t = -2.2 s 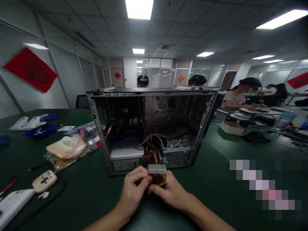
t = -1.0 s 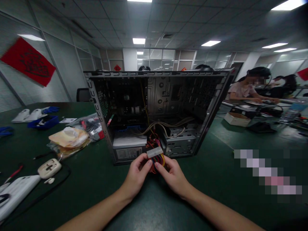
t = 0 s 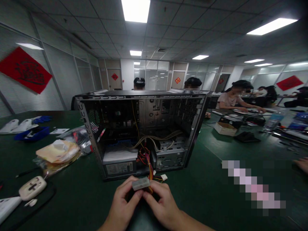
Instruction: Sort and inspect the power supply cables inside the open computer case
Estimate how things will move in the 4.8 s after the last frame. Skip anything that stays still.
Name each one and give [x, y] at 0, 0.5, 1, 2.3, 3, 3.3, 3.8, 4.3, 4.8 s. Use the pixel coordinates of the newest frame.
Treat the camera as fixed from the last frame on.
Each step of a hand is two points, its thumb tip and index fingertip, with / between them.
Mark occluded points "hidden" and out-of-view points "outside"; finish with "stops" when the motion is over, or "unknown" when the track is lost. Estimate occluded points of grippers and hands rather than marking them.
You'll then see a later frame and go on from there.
multicolored power cable bundle with white connector: [144, 184] [144, 181] [143, 180] [142, 173] stops
left hand: [143, 190]/[145, 190] [143, 186]/[145, 188] [141, 185]/[142, 188] [143, 175]/[147, 174] [142, 173]/[148, 171] [143, 174]/[148, 175] [142, 175]/[147, 175] [143, 176]/[147, 177] [145, 181]/[147, 176]
right hand: [144, 193]/[140, 195] [145, 189]/[142, 195] [142, 191]/[139, 194] [146, 178]/[148, 193] [144, 180]/[142, 182] stops

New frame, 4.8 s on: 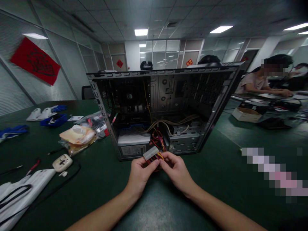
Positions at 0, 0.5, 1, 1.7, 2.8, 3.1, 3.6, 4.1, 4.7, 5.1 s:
multicolored power cable bundle with white connector: [154, 156] [152, 157] [151, 159] [156, 152] [129, 113] [129, 113] [128, 114] [136, 120] [140, 119] [140, 126]
left hand: [159, 161]/[160, 158] [156, 160]/[159, 156] [157, 162]/[158, 158] [155, 164]/[157, 154] [155, 166]/[158, 170] [156, 166]/[158, 172] [156, 168]/[159, 172] [140, 142]/[147, 135] [142, 121]/[145, 125] [137, 126]/[145, 128]
right hand: [158, 160]/[157, 162] [158, 163]/[152, 169] [156, 166]/[154, 170] [159, 157]/[156, 162] [130, 114]/[133, 116] [131, 113]/[134, 115] [128, 112]/[131, 116] [150, 121]/[151, 126] [160, 169]/[166, 172] [162, 166]/[167, 171]

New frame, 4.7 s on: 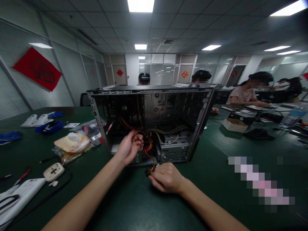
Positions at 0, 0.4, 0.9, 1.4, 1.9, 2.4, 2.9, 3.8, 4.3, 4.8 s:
multicolored power cable bundle with white connector: [133, 129] [133, 135] [173, 179] [162, 182] [154, 171] [154, 164] [152, 163] stops
left hand: [136, 130]/[138, 135] [130, 135]/[138, 137] [155, 179]/[159, 174] [146, 181]/[149, 166] [148, 173]/[146, 181] [148, 170]/[148, 173] [147, 168]/[147, 175] [148, 168]/[149, 174] [147, 168]/[149, 173] [147, 168]/[150, 176]
right hand: [151, 177]/[157, 181] [154, 175]/[159, 180] [159, 185]/[157, 181] [147, 182]/[149, 185] [149, 180]/[147, 181] [153, 169]/[157, 185] [153, 168]/[157, 184] [152, 169]/[152, 182] [152, 168]/[152, 179] [152, 168]/[152, 171]

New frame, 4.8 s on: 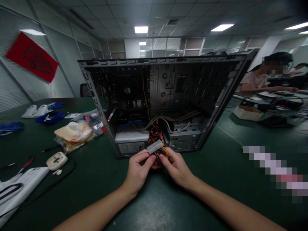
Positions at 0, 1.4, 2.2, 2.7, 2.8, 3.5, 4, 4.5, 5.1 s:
left hand: [155, 157]/[158, 165] [155, 155]/[158, 162] [156, 157]/[158, 160] [156, 158]/[158, 152] [156, 158]/[157, 151] [158, 158]/[158, 152] [158, 158]/[158, 156] [157, 158]/[158, 157] [158, 159]/[159, 154]

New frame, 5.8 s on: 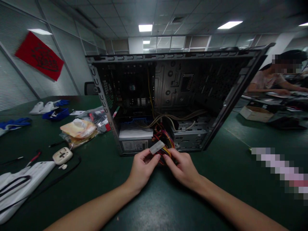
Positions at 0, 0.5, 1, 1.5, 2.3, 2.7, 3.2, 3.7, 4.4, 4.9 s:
multicolored power cable bundle with white connector: [160, 151] [161, 153] [160, 155] [159, 159] [155, 155] [156, 153] [154, 152] [148, 158] [130, 106] [131, 105]
left hand: [161, 155]/[162, 150] [161, 157]/[163, 156] [159, 159]/[163, 161] [161, 162]/[161, 163] [159, 158]/[160, 151] [159, 156]/[162, 153] [159, 153]/[158, 151] [158, 162]/[163, 158] [159, 160]/[162, 160] [152, 157]/[157, 158]
right hand: [165, 156]/[163, 159] [161, 160]/[160, 161] [163, 159]/[162, 169] [162, 166]/[158, 171] [159, 161]/[160, 171] [164, 154]/[163, 163] [161, 157]/[158, 158] [155, 173]/[151, 169] [130, 108]/[134, 109] [132, 107]/[136, 110]

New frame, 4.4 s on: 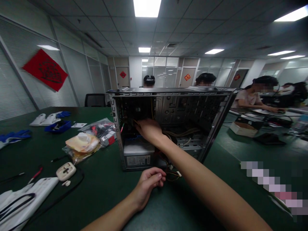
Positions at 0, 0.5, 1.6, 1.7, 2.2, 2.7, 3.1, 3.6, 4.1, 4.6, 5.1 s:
multicolored power cable bundle with white connector: [136, 124] [136, 123] [137, 122] [136, 122] [136, 122] [134, 124] [134, 123] [145, 136] [148, 134] [162, 152] [174, 167]
left hand: [163, 176]/[165, 176] [157, 172]/[161, 174] [159, 176]/[164, 176] [159, 176]/[164, 177] [160, 177]/[164, 177] [161, 178]/[165, 179] [160, 176]/[166, 174] [140, 150]/[152, 146] [135, 133]/[147, 137] [170, 158]/[173, 167] [170, 166]/[173, 170]
right hand: [136, 126]/[139, 127] [138, 125]/[141, 127] [136, 124]/[139, 125] [137, 124]/[138, 125] [137, 125]/[140, 126] [134, 124]/[135, 124] [133, 123]/[137, 126] [174, 164]/[173, 166] [173, 188]/[180, 197] [188, 177]/[179, 163] [178, 160]/[176, 171]

